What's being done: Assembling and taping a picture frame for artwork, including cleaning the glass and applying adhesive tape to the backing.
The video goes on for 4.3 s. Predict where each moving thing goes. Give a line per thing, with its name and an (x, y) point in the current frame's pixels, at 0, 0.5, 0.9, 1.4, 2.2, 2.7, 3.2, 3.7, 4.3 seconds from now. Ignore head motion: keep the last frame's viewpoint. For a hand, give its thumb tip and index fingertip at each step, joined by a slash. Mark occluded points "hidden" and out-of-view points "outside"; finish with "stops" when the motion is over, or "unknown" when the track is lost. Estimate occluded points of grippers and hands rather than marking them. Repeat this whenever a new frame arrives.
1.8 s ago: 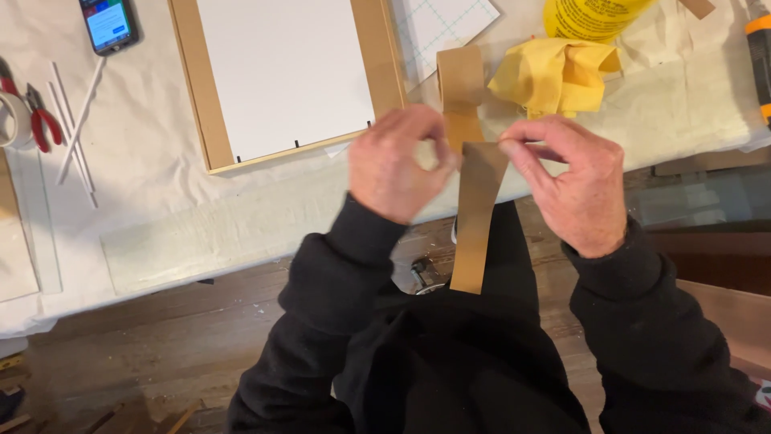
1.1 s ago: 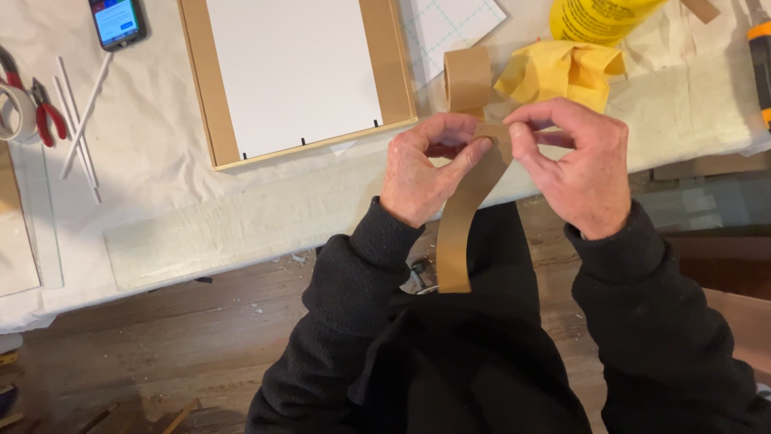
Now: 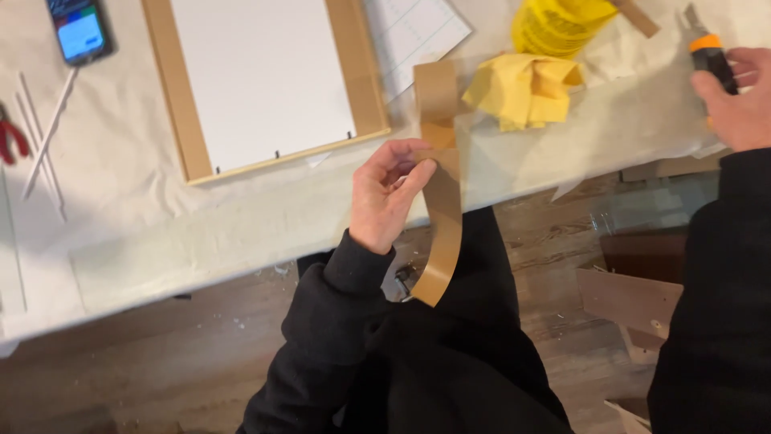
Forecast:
strip of brown paper tape: (446, 227) (435, 212) (432, 231) (438, 212) (420, 220) (412, 232) (418, 229) (428, 212) (410, 239)
black and orange utility knife: (712, 63) (652, 125) (535, 153) (523, 138) (529, 133) (526, 142) (530, 143) (523, 145) (655, 95)
left hand: (429, 168)/(427, 147) (412, 157)/(412, 140) (420, 158)/(419, 138) (447, 169)/(441, 142) (444, 172)/(435, 148) (445, 178)/(441, 148) (451, 184)/(446, 150) (450, 188)/(446, 151) (445, 182)/(442, 166)
right hand: (700, 85)/(734, 62) (634, 161)/(653, 116) (526, 178)/(513, 137) (511, 161)/(503, 120) (520, 159)/(512, 119) (515, 163)/(504, 127) (522, 166)/(507, 130) (515, 169)/(500, 130) (623, 111)/(650, 81)

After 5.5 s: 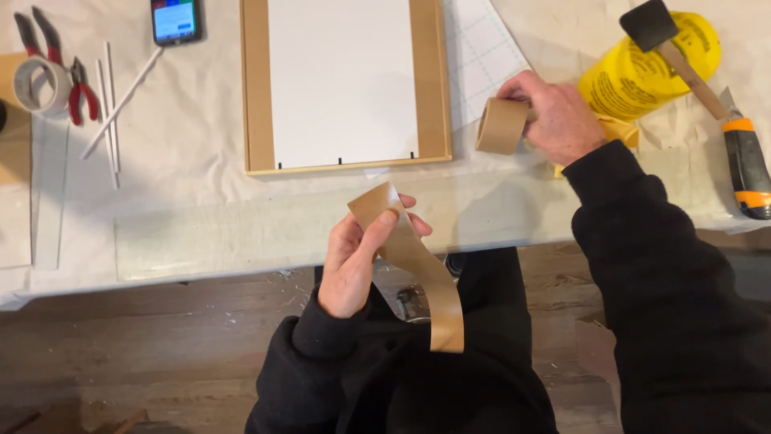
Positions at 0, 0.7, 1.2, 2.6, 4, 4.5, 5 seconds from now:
strip of brown paper tape: (422, 263) (398, 253) (424, 285) (396, 228) (367, 234) (349, 231) (337, 222)
roll of brown paper tape: (502, 125) (488, 80) stops
foam brush with wooden handle: (672, 55) (672, 55) (672, 55) (672, 55) hidden (449, 171) (449, 199)
left hand: (388, 214)/(411, 204) (392, 189)/(402, 190) (391, 224)/(410, 194) (275, 227)/(275, 220) (279, 260)/(270, 239) (279, 263)/(263, 239) (290, 262)/(262, 227)
right hand: (513, 121)/(505, 91) (447, 191)/(447, 167) (426, 233)/(420, 200) (527, 249)/(530, 245) unknown

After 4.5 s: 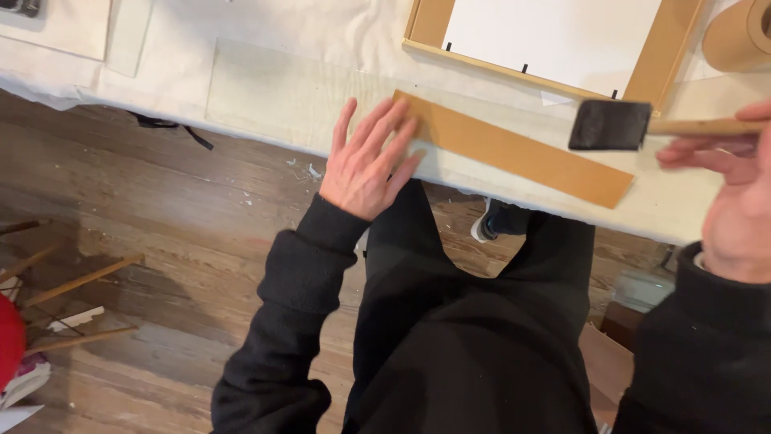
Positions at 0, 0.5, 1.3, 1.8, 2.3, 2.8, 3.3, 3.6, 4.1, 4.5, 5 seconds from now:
strip of brown paper tape: (514, 149) (501, 134) (483, 135) (485, 136) (483, 134) (504, 137) (482, 135) (471, 135) (498, 142) (451, 133) (443, 134)
foam brush with wooden handle: (665, 127) (656, 159) (478, 108) (471, 115) (563, 141) (685, 169) (439, 125) (526, 147) (690, 188) (489, 102) (378, 109)
left hand: (411, 155)/(407, 119) (423, 159)/(412, 104) (407, 154)/(391, 111) (399, 148)/(390, 113) (391, 143)/(396, 116) (395, 133)/(400, 120) (377, 138)/(382, 120) (377, 135)/(381, 122) (386, 134)/(388, 131) (540, 205)/(509, 153) (532, 197)/(491, 141)
right hand: outside/(729, 132) (732, 160)/(686, 164) (487, 99)/(489, 99) (472, 115)/(477, 112) (555, 135)/(560, 137) (689, 160)/(687, 168) (446, 119)/(451, 118) (528, 139)/(535, 138) (699, 182)/(700, 186) (488, 105)/(494, 94) (377, 121)/(399, 100)

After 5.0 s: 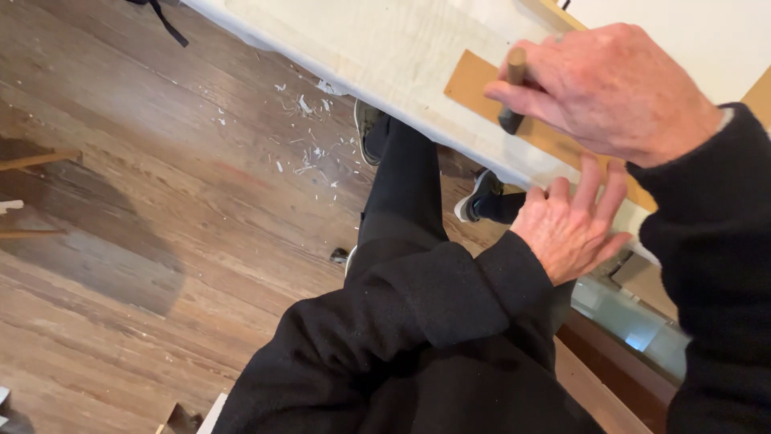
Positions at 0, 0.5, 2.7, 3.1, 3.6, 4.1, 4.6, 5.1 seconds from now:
strip of brown paper tape: (548, 139) (547, 127) (684, 189) (715, 191) (736, 146) outside (710, 148) (698, 154)
foam brush with wooden handle: (514, 89) (507, 46) hidden outside hidden hidden hidden hidden
left hand: (626, 236)/(609, 165) (615, 229)/(602, 166) (675, 216)/(721, 158) (697, 212)/(761, 136) (635, 158)/(624, 36) (538, 111)/(569, 37) (609, 65)/outside (600, 71)/(631, 1)
right hand: (509, 104)/(537, 86) (487, 63)/(495, 57) unknown

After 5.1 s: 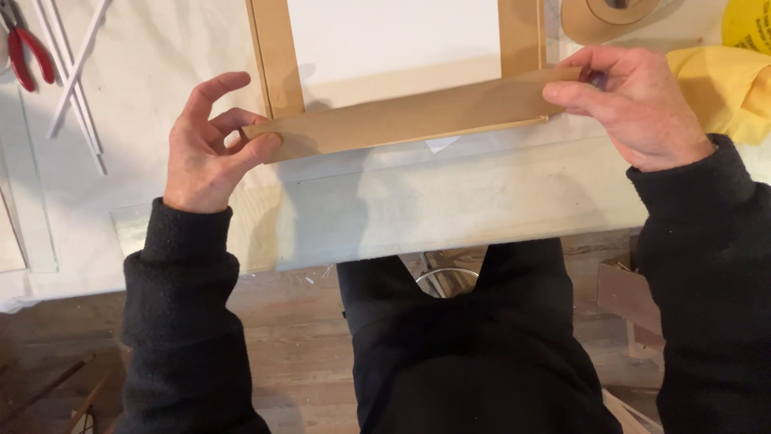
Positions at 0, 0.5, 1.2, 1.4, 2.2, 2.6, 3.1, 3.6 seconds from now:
strip of brown paper tape: (412, 117) (406, 123) (403, 130) (403, 130) (401, 129) (400, 130) (401, 128) (387, 127)
left hand: (272, 141)/(248, 80) (274, 140)/(253, 84) (271, 144)/(248, 94) (272, 145)/(248, 94) (270, 145)/(247, 95) (269, 147)/(247, 97) (267, 146)/(245, 97) (260, 147)/(239, 99)
right hand: (553, 91)/(549, 75) (541, 109)/(541, 99) (542, 117)/(541, 99) (542, 119)/(542, 100) (546, 122)/(543, 100) (545, 128)/(542, 102) (545, 132)/(542, 102) (561, 119)/(571, 97)

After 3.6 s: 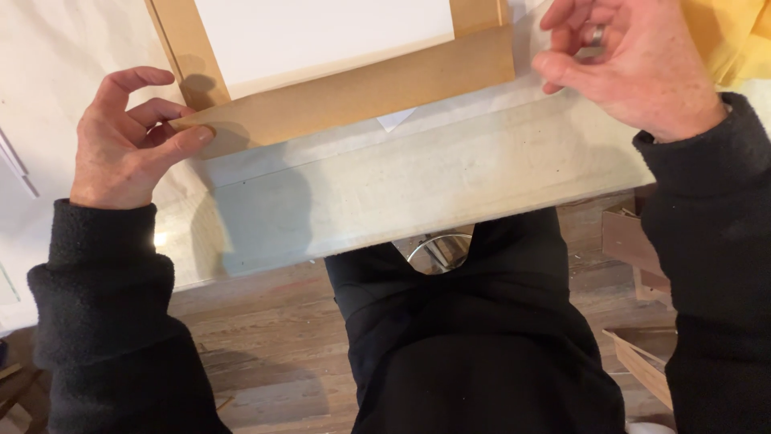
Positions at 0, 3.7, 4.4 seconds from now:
strip of brown paper tape: (347, 96) (398, 63) (341, 86)
left hand: (203, 137)/(169, 85) (212, 139)/(155, 84) (292, 161)/(271, 120)
right hand: (540, 61)/(549, 31) (582, 34)/(594, 34) (359, 163)/(335, 143)

